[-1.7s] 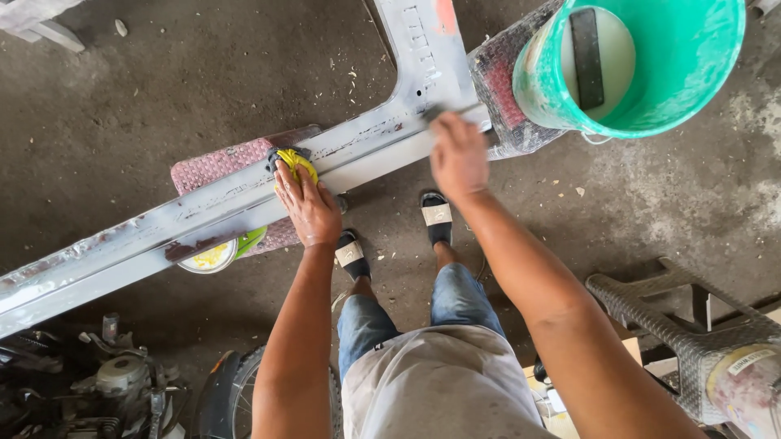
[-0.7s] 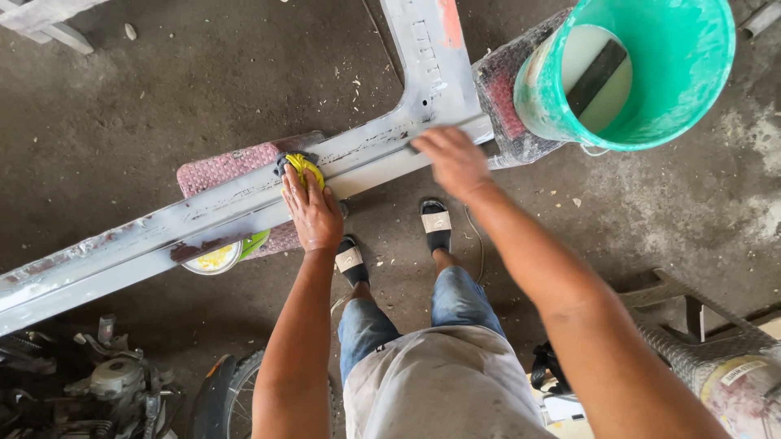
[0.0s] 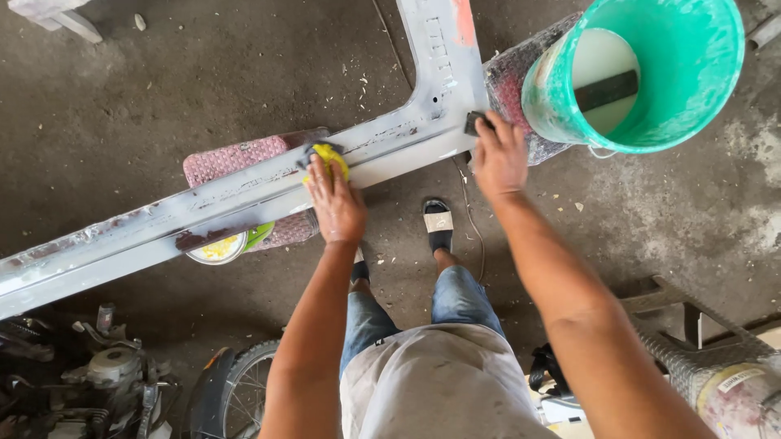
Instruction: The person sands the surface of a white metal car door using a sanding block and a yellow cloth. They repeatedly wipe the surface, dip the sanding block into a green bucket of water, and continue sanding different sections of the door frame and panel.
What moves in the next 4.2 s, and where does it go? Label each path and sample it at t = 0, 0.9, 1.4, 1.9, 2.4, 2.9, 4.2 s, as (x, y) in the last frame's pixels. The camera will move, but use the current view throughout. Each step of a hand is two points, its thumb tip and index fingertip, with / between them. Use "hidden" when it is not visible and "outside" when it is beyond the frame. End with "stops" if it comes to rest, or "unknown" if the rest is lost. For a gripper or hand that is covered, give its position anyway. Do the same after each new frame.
yellow and grey cloth: (326, 159) (267, 183) (382, 141) (290, 164) (292, 171) (294, 175) (291, 180)
small dark sanding block: (477, 123) (392, 161) (449, 139) (296, 191) (299, 189) (211, 191) (222, 195)
left hand: (346, 180)/(326, 159) (289, 208)/(275, 183) (384, 178)/(390, 143) (295, 213)/(279, 178) (291, 206)/(290, 186) (227, 210)/(223, 203) (232, 211)/(233, 197)
right hand: (479, 141)/(478, 122) (396, 172)/(391, 166) (445, 151)/(453, 134) (300, 197)/(286, 184) (308, 202)/(288, 175) (304, 178)/(292, 163) (300, 184)/(280, 157)

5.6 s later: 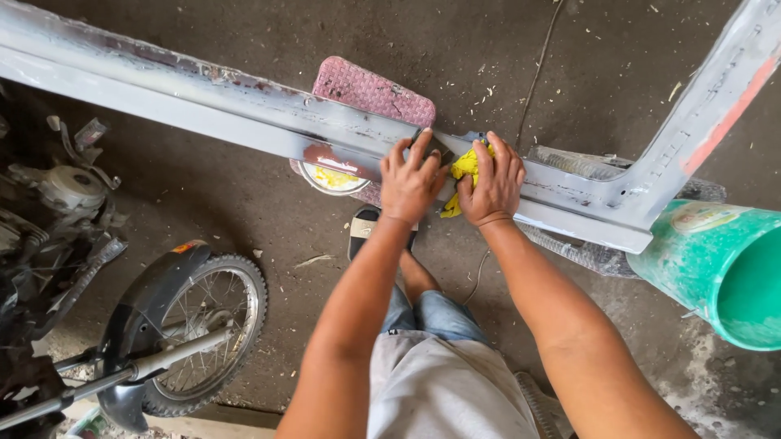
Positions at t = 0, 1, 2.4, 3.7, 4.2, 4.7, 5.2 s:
yellow and grey cloth: (466, 168) (444, 148) (313, 117) (313, 116) (312, 113) stops
small dark sanding block: (433, 146) (365, 128) (232, 84) (205, 94) (252, 112) (288, 134) (276, 128)
left hand: (440, 167)/(432, 156) (376, 148)/(364, 135) (268, 102)/(256, 90) (224, 107)/(210, 94) (250, 134)/(266, 116) (272, 144)/(289, 120) (262, 135)/(279, 114)
right hand: (467, 176)/(479, 142) (451, 147)/(460, 120) (321, 111)/(322, 78) (318, 110)/(320, 76) stops

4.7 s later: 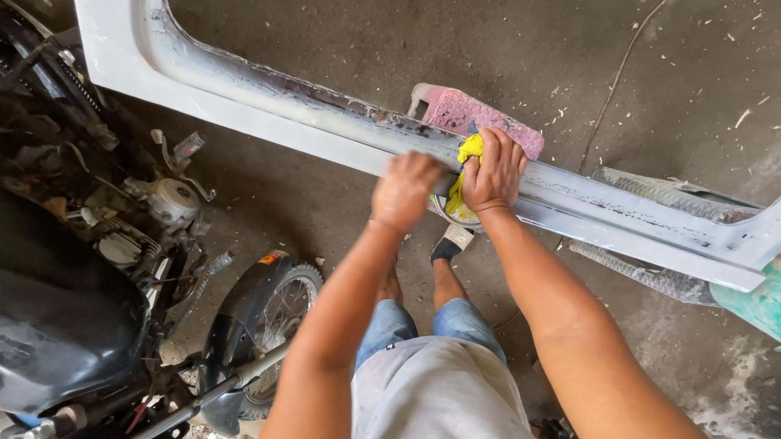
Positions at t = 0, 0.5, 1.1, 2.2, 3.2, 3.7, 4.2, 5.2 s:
yellow and grey cloth: (467, 161) (468, 158) (469, 158) (468, 161) (468, 161) (467, 160) (469, 161) (561, 190)
small dark sanding block: (437, 178) (427, 173) (450, 177) (432, 175) (288, 120) (312, 126) (349, 139) (476, 187)
left hand: (419, 186)/(439, 165) (412, 178)/(433, 160) (431, 184)/(444, 168) (418, 183)/(432, 165) (270, 140)/(293, 114) (288, 143)/(310, 119) (327, 152)/(356, 139) (456, 195)/(476, 175)
right hand: (472, 160)/(483, 129) (473, 158)/(482, 127) (474, 159)/(483, 128) (473, 162)/(483, 132) (474, 161)/(484, 131) (474, 161)/(484, 130) (475, 162)/(485, 131) (569, 198)/(580, 172)

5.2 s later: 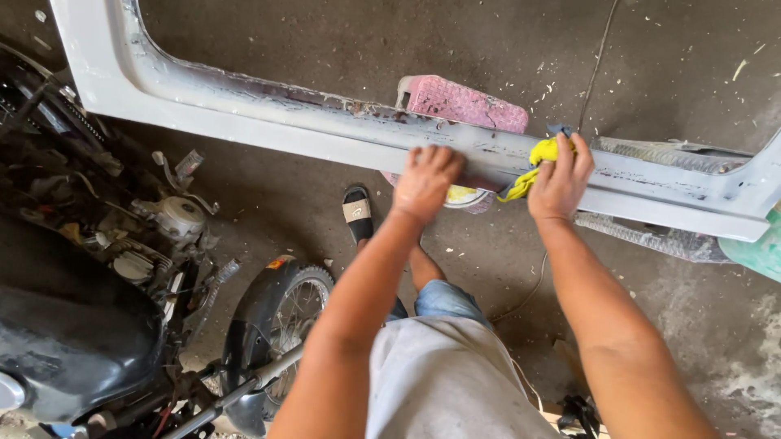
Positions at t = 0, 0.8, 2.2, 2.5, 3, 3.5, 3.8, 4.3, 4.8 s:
yellow and grey cloth: (541, 159) (515, 155) (505, 156) stops
small dark sanding block: (456, 166) (417, 163) (436, 176) (331, 149) (350, 147) (351, 147) (444, 177) (456, 184) (460, 178)
left hand: (438, 176)/(455, 154) (436, 203)/(424, 159) (463, 219)/(445, 179) (379, 168)/(340, 145) (390, 167)/(356, 145) (394, 164)/(356, 146) (476, 215)/(456, 182) (487, 214)/(464, 177) (492, 214)/(474, 177)
right hand: (550, 166)/(557, 138) (515, 165)/(517, 141) (494, 159)/(516, 134) stops

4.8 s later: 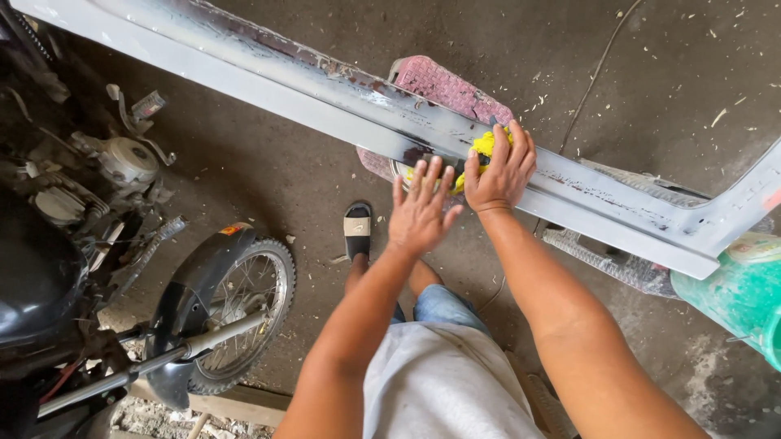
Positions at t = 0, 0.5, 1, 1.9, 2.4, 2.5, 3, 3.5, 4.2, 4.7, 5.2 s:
yellow and grey cloth: (484, 149) (482, 149) (348, 91) (211, 51) (392, 120) (443, 143) (583, 201) (584, 204) (583, 205) (581, 207) (645, 225)
small dark sanding block: (434, 166) (419, 162) (329, 125) (289, 120) (343, 129) (342, 127) (438, 161) (472, 175) (425, 157) (426, 155) (536, 202)
left hand: (461, 209)/(448, 167) (430, 204)/(421, 161) (351, 165)/(331, 123) (321, 158)/(306, 118) (358, 177)/(352, 133) (362, 171)/(352, 128) (446, 205)/(452, 163) (482, 218)/(484, 170) (453, 199)/(437, 151) (448, 207)/(445, 163) (524, 243)/(539, 202)
right hand: (471, 153)/(497, 126) (471, 153)/(496, 128) (353, 96)/(353, 65) (232, 68)/(212, 50) (405, 139)/(396, 123) (454, 160)/(448, 145) (571, 219)/(588, 205) (573, 223)/(591, 206) (570, 224)/(589, 206) (570, 225)/(586, 207) (637, 251)/(652, 232)

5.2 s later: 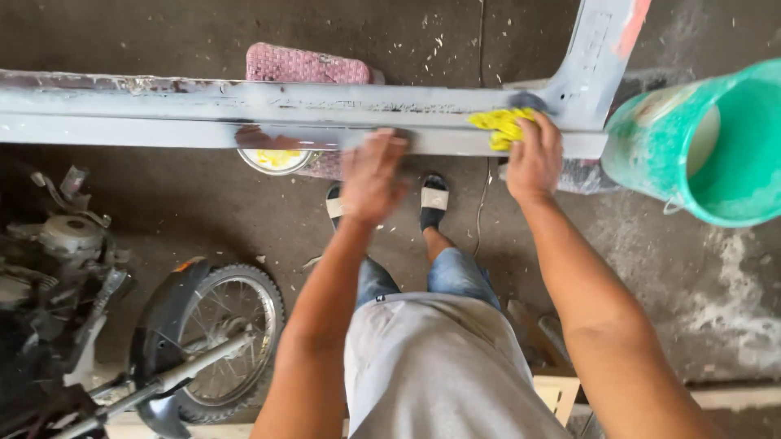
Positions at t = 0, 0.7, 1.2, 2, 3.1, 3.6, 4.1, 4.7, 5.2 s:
yellow and grey cloth: (508, 123) (524, 121) (520, 122) (520, 121) (518, 123) (517, 123) (363, 120) (497, 108) (495, 107)
small dark sanding block: (393, 139) (354, 139) (354, 140) (477, 158) (465, 131) (472, 130) (290, 123) (391, 106) (367, 94)
left hand: (402, 184)/(394, 138) (399, 163)/(355, 136) (397, 169)/(355, 138) (483, 206)/(484, 159) (458, 145)/(467, 126) (468, 147)/(480, 129) (294, 141)/(292, 119) (430, 142)/(400, 99) (420, 121)/(381, 85)
right hand: (513, 151)/(516, 127) (527, 143)/(534, 120) (525, 144)/(530, 121) (527, 143)/(532, 119) (525, 144)/(532, 120) (524, 144)/(531, 119) (364, 131)/(371, 111) (497, 121)/(516, 107) (496, 122)/(517, 104)

